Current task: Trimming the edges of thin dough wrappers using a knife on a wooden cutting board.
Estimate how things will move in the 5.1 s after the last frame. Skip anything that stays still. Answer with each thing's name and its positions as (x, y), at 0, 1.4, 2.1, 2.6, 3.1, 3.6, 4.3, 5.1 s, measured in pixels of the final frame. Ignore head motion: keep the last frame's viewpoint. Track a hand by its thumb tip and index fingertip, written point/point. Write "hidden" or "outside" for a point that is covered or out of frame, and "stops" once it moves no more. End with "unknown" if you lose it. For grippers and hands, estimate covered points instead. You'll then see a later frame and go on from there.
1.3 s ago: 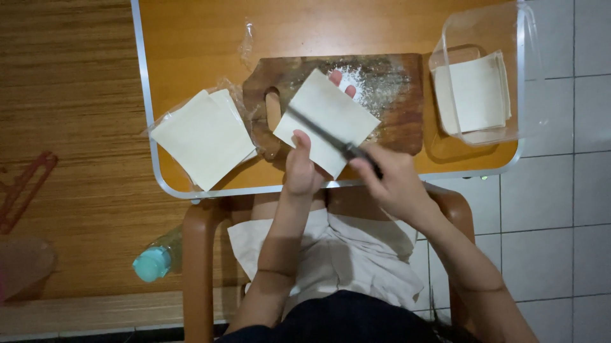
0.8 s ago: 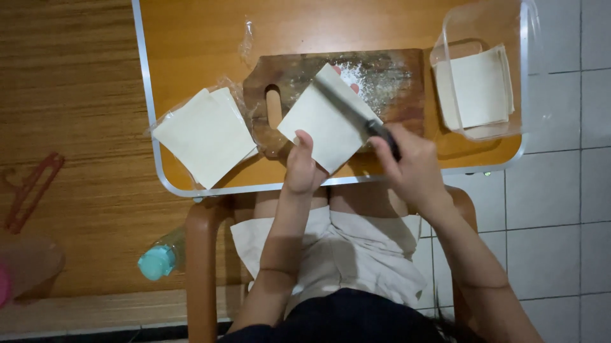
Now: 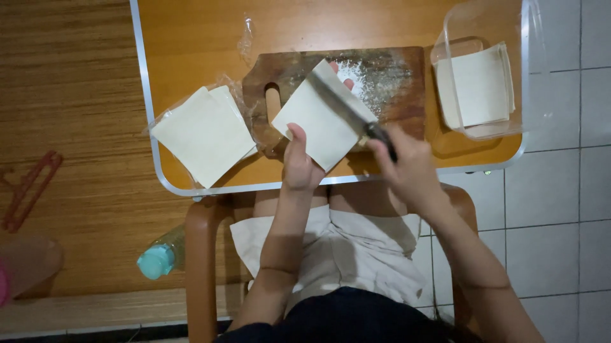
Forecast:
black-handled knife: (352, 113) (340, 123) (356, 104) (341, 124) (338, 124) (329, 130) (370, 85) (344, 116)
left hand: (285, 120)/(322, 95) (290, 119)/(326, 97) (291, 121)/(323, 99) (275, 118)/(306, 89) (277, 115)/(309, 85) (284, 111)/(313, 80) (278, 114)/(310, 86) (293, 119)/(334, 98)
right hand: (367, 142)/(375, 148) (350, 146)/(360, 148) (368, 136)/(373, 144) (355, 148)/(365, 157) (350, 150)/(362, 158) (347, 153)/(358, 154) (372, 133)/(382, 137) (367, 144)/(371, 140)

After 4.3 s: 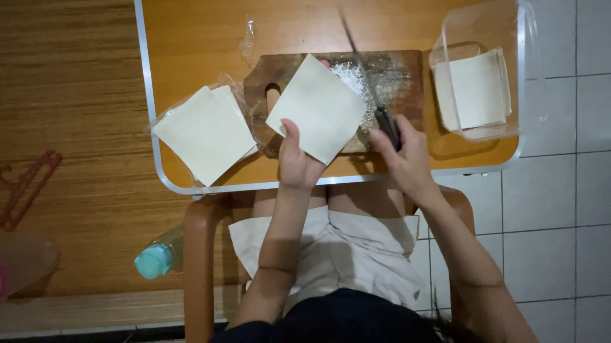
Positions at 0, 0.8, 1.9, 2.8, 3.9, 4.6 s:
black-handled knife: (369, 86) (344, 116) (334, 124) (334, 124) (350, 103) (351, 120)
square dough wrapper: (317, 109) (326, 116) (325, 118) (327, 122) stops
left hand: (279, 113)/(311, 86) (293, 118)/(334, 99) (300, 118)/(337, 101) (309, 132)/(341, 116) (300, 127)/(334, 110) (300, 128)/(335, 110)
right hand: (371, 134)/(381, 137) (366, 144)/(370, 140) (354, 149)/(359, 148) (360, 150)/(365, 153) (372, 137)/(373, 141) (362, 142)/(365, 143)

